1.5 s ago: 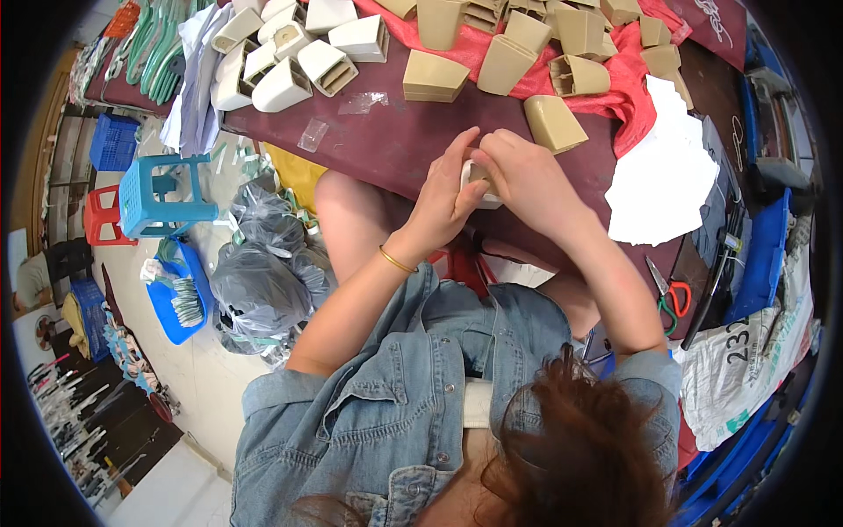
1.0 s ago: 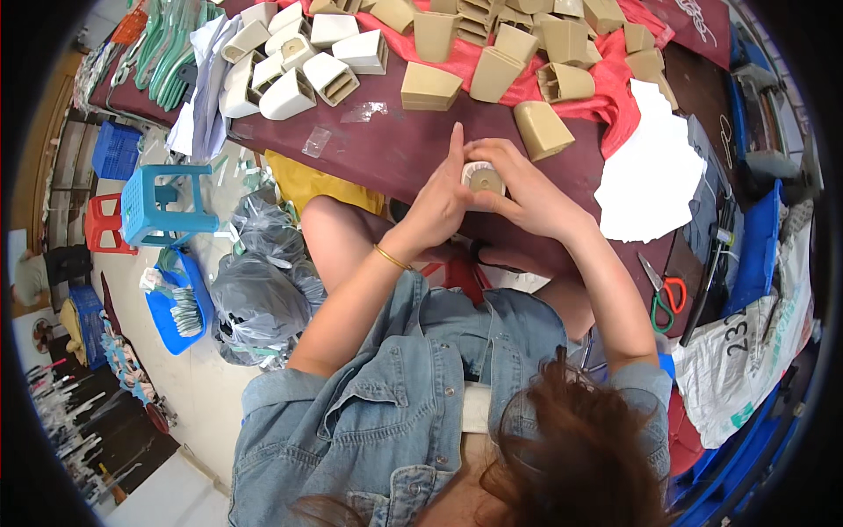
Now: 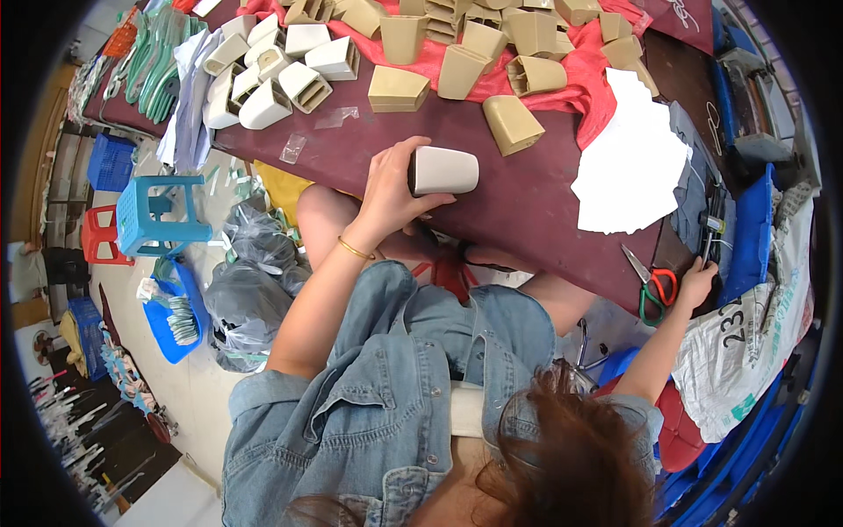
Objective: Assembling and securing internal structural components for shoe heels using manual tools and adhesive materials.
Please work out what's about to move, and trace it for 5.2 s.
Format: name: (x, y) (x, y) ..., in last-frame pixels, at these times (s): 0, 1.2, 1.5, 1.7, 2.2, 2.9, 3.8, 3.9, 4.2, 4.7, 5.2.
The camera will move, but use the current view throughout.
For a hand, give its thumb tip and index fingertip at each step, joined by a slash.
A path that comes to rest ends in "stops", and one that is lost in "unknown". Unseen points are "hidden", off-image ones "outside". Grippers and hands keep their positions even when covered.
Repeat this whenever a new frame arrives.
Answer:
white covered shoe heel: (444, 171) (435, 180) (436, 171) (439, 167) (438, 167) (438, 168) (396, 141) (401, 149) (402, 147) (408, 142) (231, 40)
black and yellow mallet: (711, 241) (496, 206) (499, 195) (494, 189) (496, 202) (522, 197) (516, 195) (477, 192) (499, 175) (490, 196) (699, 230)
right hand: (701, 256)/(708, 260) (506, 234)/(506, 210) (500, 230)/(498, 202) (495, 226)/(496, 199) (488, 234)/(490, 206) (511, 229)/(506, 203) (515, 225)/(503, 198) (490, 221)/(481, 199) (502, 217)/(491, 194) (495, 229)/(480, 216) (694, 249)/(701, 245)

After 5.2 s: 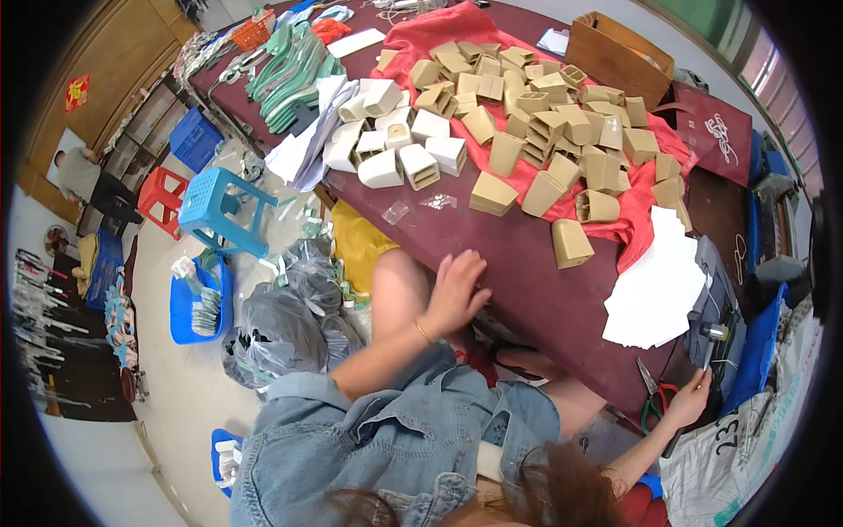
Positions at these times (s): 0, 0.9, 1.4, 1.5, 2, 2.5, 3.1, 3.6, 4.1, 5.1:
white fan-shaped cover piece: hidden hidden hidden hidden hidden hidden hidden hidden (639, 308) (584, 334)
left hand: (485, 294)/(483, 263) (483, 365)/(480, 361) (477, 368)/(478, 364) (485, 362)/(483, 353) (478, 367)/(483, 362) (507, 368)/(504, 362) (370, 504)/outside (473, 455)/(571, 514) (626, 310)/(624, 302) (562, 345)/(563, 333)
right hand: (701, 370)/(709, 367) (514, 352)/(515, 358) (503, 367)/(503, 368) (511, 372)/(511, 373) (504, 391)/(502, 385) (499, 374)/(498, 379) (480, 361)/(479, 368) (499, 360)/(494, 367) (493, 359)/(496, 348) (587, 335)/(562, 317)

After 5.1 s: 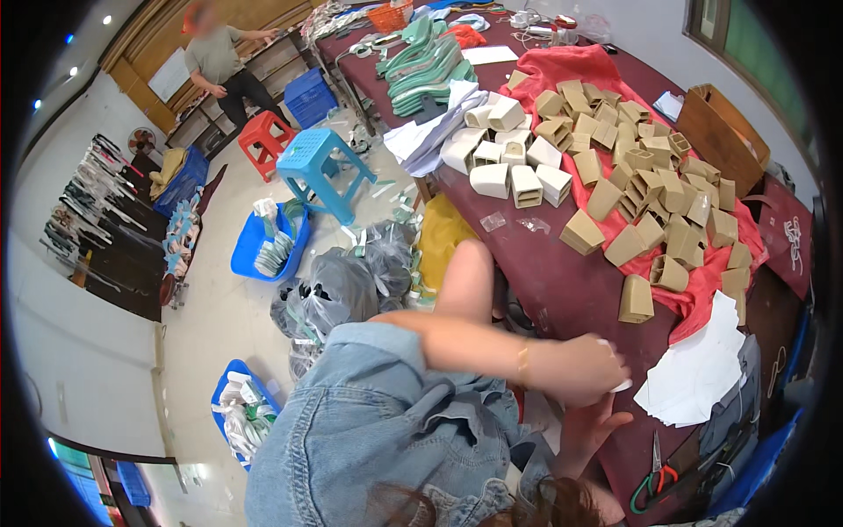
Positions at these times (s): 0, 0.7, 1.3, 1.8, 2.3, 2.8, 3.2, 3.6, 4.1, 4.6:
white fan-shaped cover piece: (619, 385) (467, 298) (477, 296) (462, 302) (492, 311) (464, 307) (458, 307) (458, 310) (454, 309) (449, 307)
left hand: (596, 389)/(602, 378) (445, 296)/(442, 288) (469, 284)/(466, 263) (455, 271)/(451, 258) (459, 273)/(449, 257) (459, 268)/(450, 257) (446, 269)/(460, 289) (488, 281)/(485, 257) (431, 311)/(428, 308) (484, 286)/(477, 258)
right hand: (621, 390)/(605, 365) (485, 296)/(497, 278) (450, 324)/(467, 289) (464, 315)/(476, 289) (492, 338)/(493, 333) (483, 299)/(497, 287) (481, 300)/(495, 289) (478, 300)/(493, 288) (475, 301)/(490, 291) (478, 303)/(490, 295)

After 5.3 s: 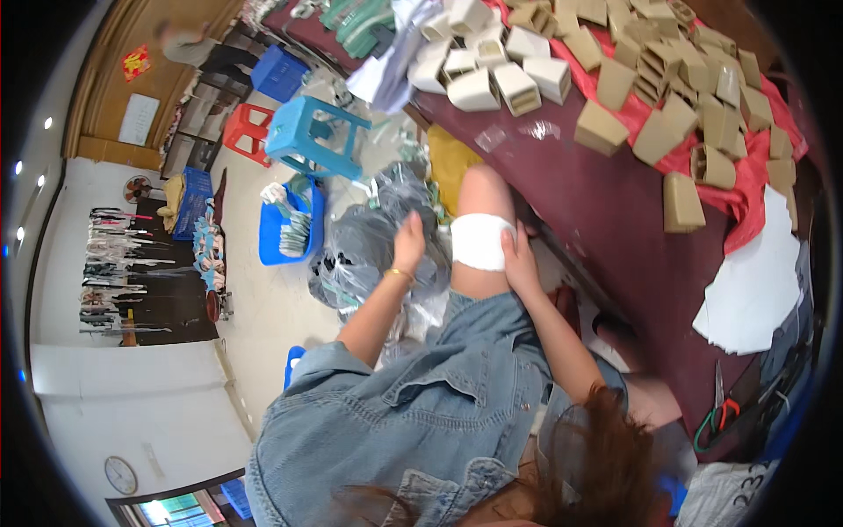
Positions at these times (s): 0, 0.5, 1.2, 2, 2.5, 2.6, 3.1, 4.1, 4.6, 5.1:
white fan-shaped cover piece: (479, 241) (478, 238) (482, 242) (465, 242) (478, 245) (488, 248) (547, 314) (574, 298) (647, 316) (663, 302)
left hand: (418, 214)/(417, 218) (438, 245)/(430, 236) (473, 206)/(454, 190) (429, 258)/(426, 258) (464, 230)/(457, 230) (477, 236)/(470, 234) (557, 292)/(562, 271) (560, 274)/(570, 274) (596, 265)/(626, 230) (208, 243)/(210, 246)
right hand: (506, 231)/(519, 221) (502, 231)/(517, 222) (491, 261)/(496, 228) (479, 255)/(483, 223) (501, 261)/(511, 233) (524, 276)/(530, 263) (564, 319)/(562, 306) (634, 310)/(626, 306) (655, 316)/(661, 294) (656, 324)/(670, 298)

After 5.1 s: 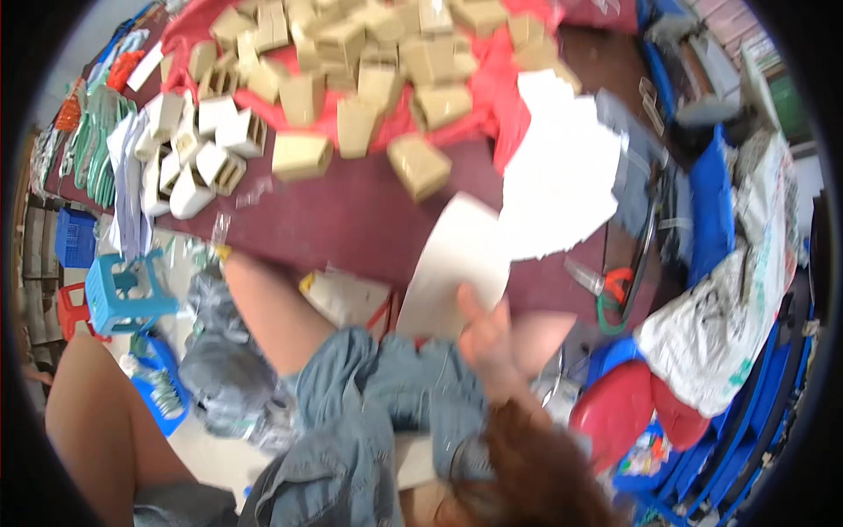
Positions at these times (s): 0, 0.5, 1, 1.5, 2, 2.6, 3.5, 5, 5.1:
white fan-shaped cover piece: (456, 267) (550, 268) (555, 269) (572, 266) (589, 257) (592, 257) (567, 229) (556, 250) (536, 234)
tan plastic shoe heel: (303, 99) (282, 91) (332, 204) (416, 272) (290, 156) (274, 114) stops
tan plastic shoe heel: hidden hidden hidden hidden hidden (259, 24) (248, 31) (416, 294) (434, 314)
left hand: (112, 460)/(114, 463) (312, 79)/(265, 53) (276, 191)/(287, 148) (362, 250)/(411, 238) (260, 141)/(251, 121) (259, 34)/(258, 28) (238, 17)/(231, 31) (358, 263)/(412, 245) (367, 282)/(425, 263)
right hand: (461, 293)/(463, 256) (571, 276)/(566, 241) (547, 244)/(538, 240) (536, 262)/(524, 249) (566, 257)/(560, 229) (566, 258)/(580, 233) (543, 235)/(550, 206) (529, 254)/(516, 228) (513, 246)/(469, 235)

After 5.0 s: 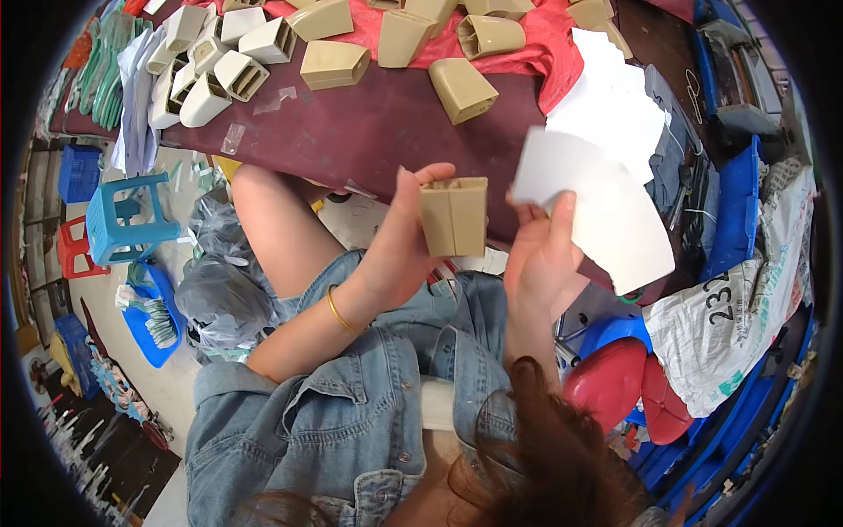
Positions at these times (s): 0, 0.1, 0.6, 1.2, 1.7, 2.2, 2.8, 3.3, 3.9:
white fan-shaped cover piece: (599, 202) (581, 182) (566, 218) (562, 213) (559, 212) (560, 219) (557, 225) (544, 232) (524, 235)
tan plastic shoe heel: (454, 216) (469, 240) (465, 284) (469, 283) (463, 285) (463, 286) (462, 286) (464, 284) (456, 291)
left hand: (399, 172)/(454, 167) (405, 194)/(463, 189) (467, 294)/(454, 261) (456, 292)/(455, 257) (449, 271)/(441, 194) (454, 259)/(445, 173) (460, 272)/(458, 196) (466, 285)/(471, 209) (447, 258)/(446, 228)
right hand: (574, 199)/(562, 172) (558, 187)/(512, 170) (524, 213)/(454, 236) (532, 209)/(471, 217) (527, 212)/(469, 217) (521, 216)/(461, 230) (520, 219)/(465, 230) (504, 230)/(467, 227) (487, 230)/(481, 207)

